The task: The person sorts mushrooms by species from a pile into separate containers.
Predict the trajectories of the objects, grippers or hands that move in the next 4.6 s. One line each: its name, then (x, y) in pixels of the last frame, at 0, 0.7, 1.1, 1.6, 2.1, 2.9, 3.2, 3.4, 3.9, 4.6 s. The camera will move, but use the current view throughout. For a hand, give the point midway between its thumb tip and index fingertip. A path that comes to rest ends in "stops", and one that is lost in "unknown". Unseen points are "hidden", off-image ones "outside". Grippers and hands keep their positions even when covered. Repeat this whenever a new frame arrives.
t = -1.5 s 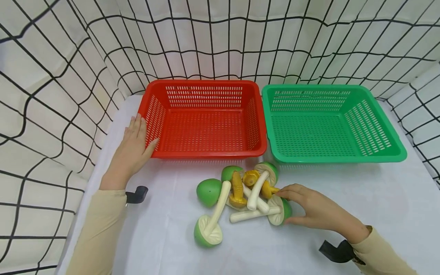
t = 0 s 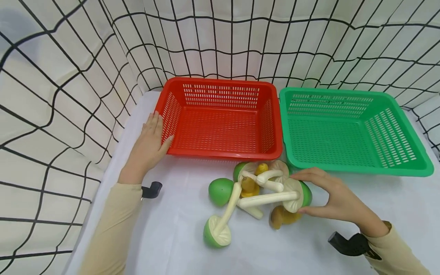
green-capped mushroom with white stem: (283, 196) (274, 180) (272, 173) (262, 141) (252, 127) (243, 130) (241, 131) (242, 132) (242, 134) (241, 139)
right hand: (285, 194) (276, 177) (276, 167) (267, 138) (254, 123) (241, 124) stops

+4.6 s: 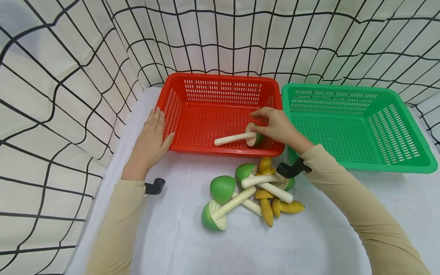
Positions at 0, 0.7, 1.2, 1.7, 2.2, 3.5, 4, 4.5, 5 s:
green-capped mushroom with white stem: (271, 178) (271, 178) (271, 178) (271, 178) (271, 178) (273, 178) (273, 178) (279, 179) (283, 182)
right hand: (242, 123) (260, 134) (287, 155) (296, 170) (288, 183) (278, 178) (279, 179) (283, 182) (286, 185)

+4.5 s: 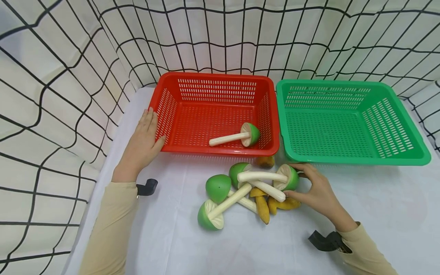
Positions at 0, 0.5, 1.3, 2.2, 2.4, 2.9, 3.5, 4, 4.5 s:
green-capped mushroom with white stem: (274, 176) (278, 180) (281, 174) (271, 152) (265, 148) (254, 135) (244, 131) (238, 130) (236, 132)
right hand: (278, 179) (281, 182) (286, 178) (276, 155) (273, 150) (261, 138) (250, 133) (243, 132) (239, 133)

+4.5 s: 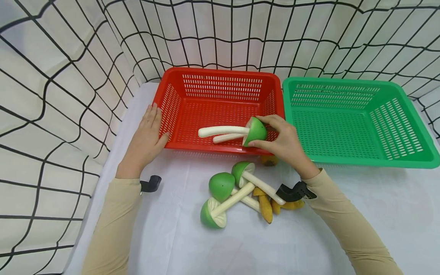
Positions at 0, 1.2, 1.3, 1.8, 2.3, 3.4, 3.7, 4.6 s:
green-capped mushroom with white stem: (241, 131) (246, 137) stops
right hand: (244, 132) (250, 131) (251, 131) (264, 142) (278, 162) (271, 196) (271, 196) (274, 188)

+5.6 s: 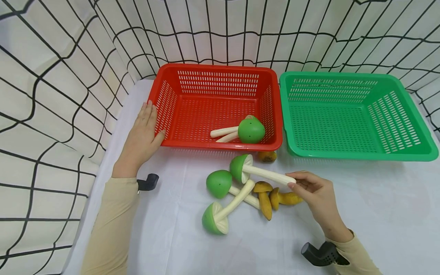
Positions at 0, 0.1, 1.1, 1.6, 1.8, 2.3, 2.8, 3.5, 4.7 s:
green-capped mushroom with white stem: (256, 171) (257, 170) (253, 177) (252, 173) (252, 171) (255, 158) (254, 145) (243, 129) (227, 101)
right hand: (279, 180) (280, 179) (269, 186) (271, 180) (272, 177) (276, 166) (276, 155) (263, 136) (245, 104)

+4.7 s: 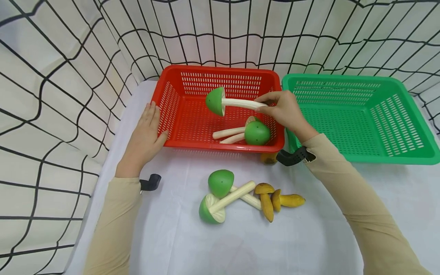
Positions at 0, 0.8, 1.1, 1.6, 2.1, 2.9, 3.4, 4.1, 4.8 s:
green-capped mushroom with white stem: (230, 102) (223, 104) (225, 108) (228, 116) stops
right hand: (248, 106) (238, 104) (238, 107) (237, 111) (239, 108) (256, 115) (263, 146) (257, 185) (239, 188)

